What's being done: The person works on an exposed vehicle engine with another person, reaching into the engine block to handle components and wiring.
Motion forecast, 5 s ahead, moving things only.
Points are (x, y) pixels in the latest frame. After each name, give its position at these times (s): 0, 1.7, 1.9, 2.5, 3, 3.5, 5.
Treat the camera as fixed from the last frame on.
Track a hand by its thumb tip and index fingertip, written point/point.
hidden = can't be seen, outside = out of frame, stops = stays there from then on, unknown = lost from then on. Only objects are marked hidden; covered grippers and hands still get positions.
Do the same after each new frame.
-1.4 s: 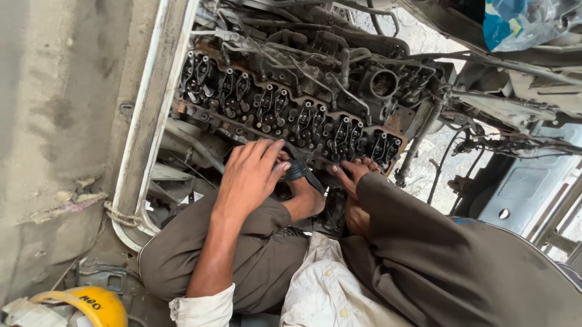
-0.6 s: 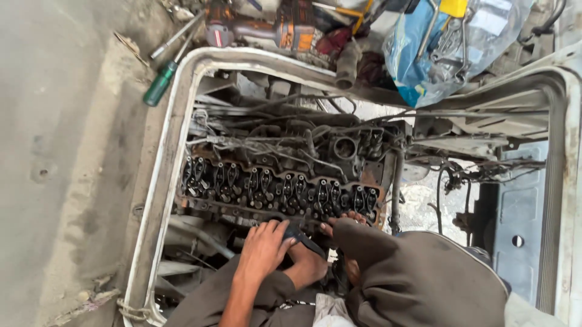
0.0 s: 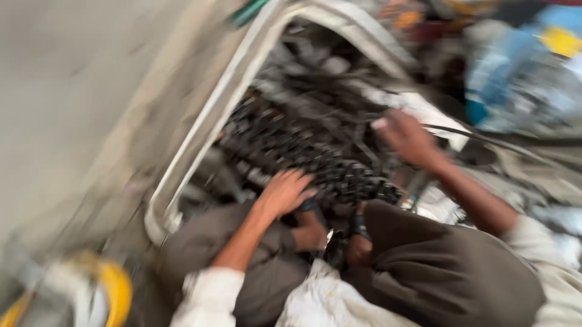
black valve cover gasket frame with wiring: hidden outside outside (573, 34) outside (326, 23) (335, 134)
left hand: (312, 192)/(310, 175) (259, 151)/(253, 136) (264, 154)/(257, 139) (326, 77)/(310, 34) (372, 74)/(360, 30) (409, 115)/(377, 71) (303, 98)/(286, 102)
right hand: (380, 128)/(386, 117) outside outside outside/(525, 204) (444, 153)/(433, 151) (401, 150)/(403, 138) (380, 159)/(364, 151)

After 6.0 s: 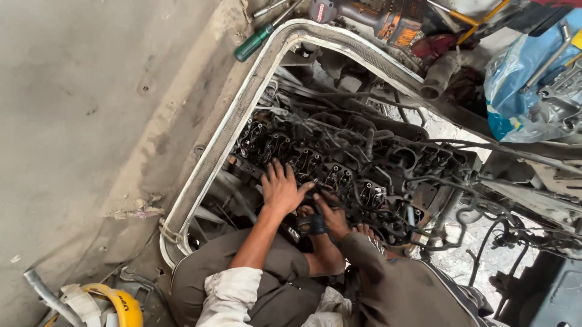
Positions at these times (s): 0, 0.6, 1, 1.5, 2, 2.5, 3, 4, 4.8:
black valve cover gasket frame with wiring: (350, 186) (331, 189) (319, 178) (328, 172) (329, 174) (323, 172) (319, 173) (309, 170) (310, 170)
left hand: (312, 183)/(285, 162) (301, 206)/(289, 188) (315, 209)/(300, 195) (325, 209)/(322, 179) (324, 210)/(321, 181) (318, 220)/(316, 195) (297, 224)/(295, 192) (213, 286)/(179, 262) (213, 278)/(175, 253)
right hand: (318, 197)/(319, 191) (314, 234)/(311, 222) (379, 206)/(383, 194) (417, 204)/(431, 194) (430, 199)/(430, 194) (426, 207)/(425, 202) (390, 210)/(401, 198) (394, 214)/(406, 204) (376, 203)/(386, 187)

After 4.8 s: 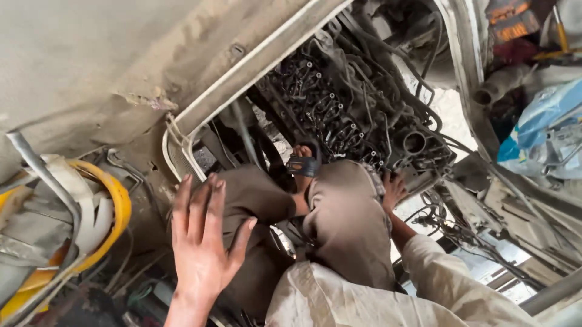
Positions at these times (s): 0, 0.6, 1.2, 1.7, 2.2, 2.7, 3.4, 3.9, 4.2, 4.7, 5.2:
left hand: (248, 221)/(219, 185) (272, 250)/(256, 211) (282, 257)/(275, 218) (285, 261)/(278, 222) (289, 265)/(282, 225) (288, 265)/(281, 226) (288, 261)/(281, 224) (288, 262)/(281, 225) (288, 261)/(282, 224) (290, 266)/(283, 229) (280, 256)/(287, 237)
right hand: (375, 175)/(390, 164) (374, 147)/(385, 141) (342, 128)/(354, 118) (343, 125)/(352, 113) (320, 130)/(344, 103) (302, 125)/(322, 85) (300, 120)/(320, 78) (298, 105)/(323, 75) (296, 108)/(324, 74) (295, 88)/(309, 69) (255, 44)/(254, 19)

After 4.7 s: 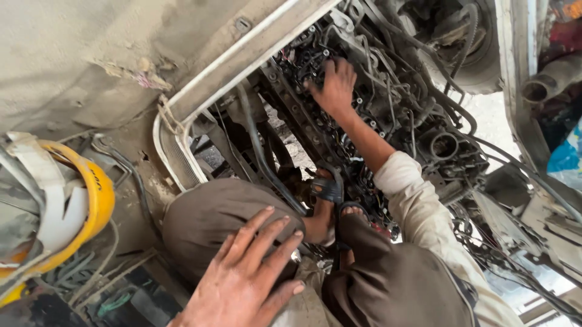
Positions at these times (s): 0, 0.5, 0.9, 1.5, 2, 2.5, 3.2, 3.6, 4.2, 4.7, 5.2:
left hand: (299, 287)/(292, 239) (287, 273)/(296, 250) (288, 275)/(292, 248) (294, 280)/(292, 246) (286, 271)/(294, 245) (288, 276)/(292, 246) (298, 290)/(292, 244) (297, 294)/(293, 248) (298, 293)/(293, 250) (287, 292)/(287, 246) (272, 281)/(271, 246)
right hand: (308, 85)/(325, 65) (267, 34)/(268, 7) (274, 35)/(275, 11) (285, 36)/(287, 22) (278, 33)/(286, 14) (277, 54)/(277, 42) (285, 73)/(281, 68) (287, 73)/(277, 65) (282, 74)/(277, 64) (327, 145)/(330, 130) (433, 208)/(434, 203)

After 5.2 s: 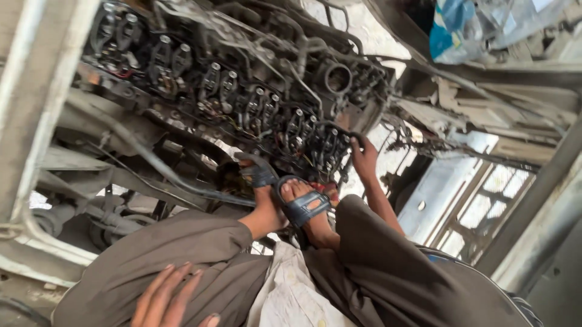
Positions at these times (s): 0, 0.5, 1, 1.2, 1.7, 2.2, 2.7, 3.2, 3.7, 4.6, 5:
black valve cover gasket frame with wiring: (227, 98) (224, 99) (228, 101) (228, 100) (223, 88) (233, 92) (228, 90) (242, 89) (236, 91) (222, 103) (222, 97)
left hand: (214, 307)/(197, 274) (213, 304)/(199, 265) (233, 304)/(219, 265) (262, 301)/(252, 259) (259, 277)/(250, 242) (293, 178)/(297, 161) (294, 175)/(292, 164) (284, 162)/(275, 148) (291, 168)/(265, 152) (286, 206)/(276, 169) (298, 208)/(292, 172)
right hand: (352, 138)/(353, 133) (351, 140)/(356, 129) (348, 146)/(360, 134) (340, 152)/(356, 136) (335, 152)/(347, 142) (337, 155)/(340, 164) (337, 154)/(338, 164) (346, 155)/(342, 162) (340, 156)/(338, 162) (319, 125)/(320, 116) (320, 124)/(323, 116)

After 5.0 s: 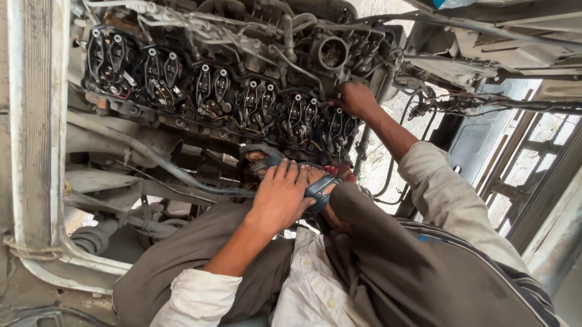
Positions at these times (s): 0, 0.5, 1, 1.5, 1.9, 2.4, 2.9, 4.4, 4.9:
black valve cover gasket frame with wiring: (227, 98) (232, 98) (235, 103) (238, 98) (241, 99) (239, 99) (217, 97) (220, 92) (219, 89)
left hand: (312, 203)/(301, 167) (312, 205)/(301, 171) (313, 205)/(301, 170) (311, 198)/(311, 169) (315, 196)/(314, 171) (316, 198)/(315, 173) (320, 203)/(321, 188) (317, 204)/(314, 189) (318, 207)/(313, 189)
right hand: (330, 107)/(333, 98) (331, 106)/(337, 97) (265, 98)/(268, 75) (252, 117)/(250, 73) (247, 118)/(248, 76) (237, 119)/(244, 76) (207, 129)/(174, 71) (189, 94)/(172, 76) (191, 98)/(181, 82)

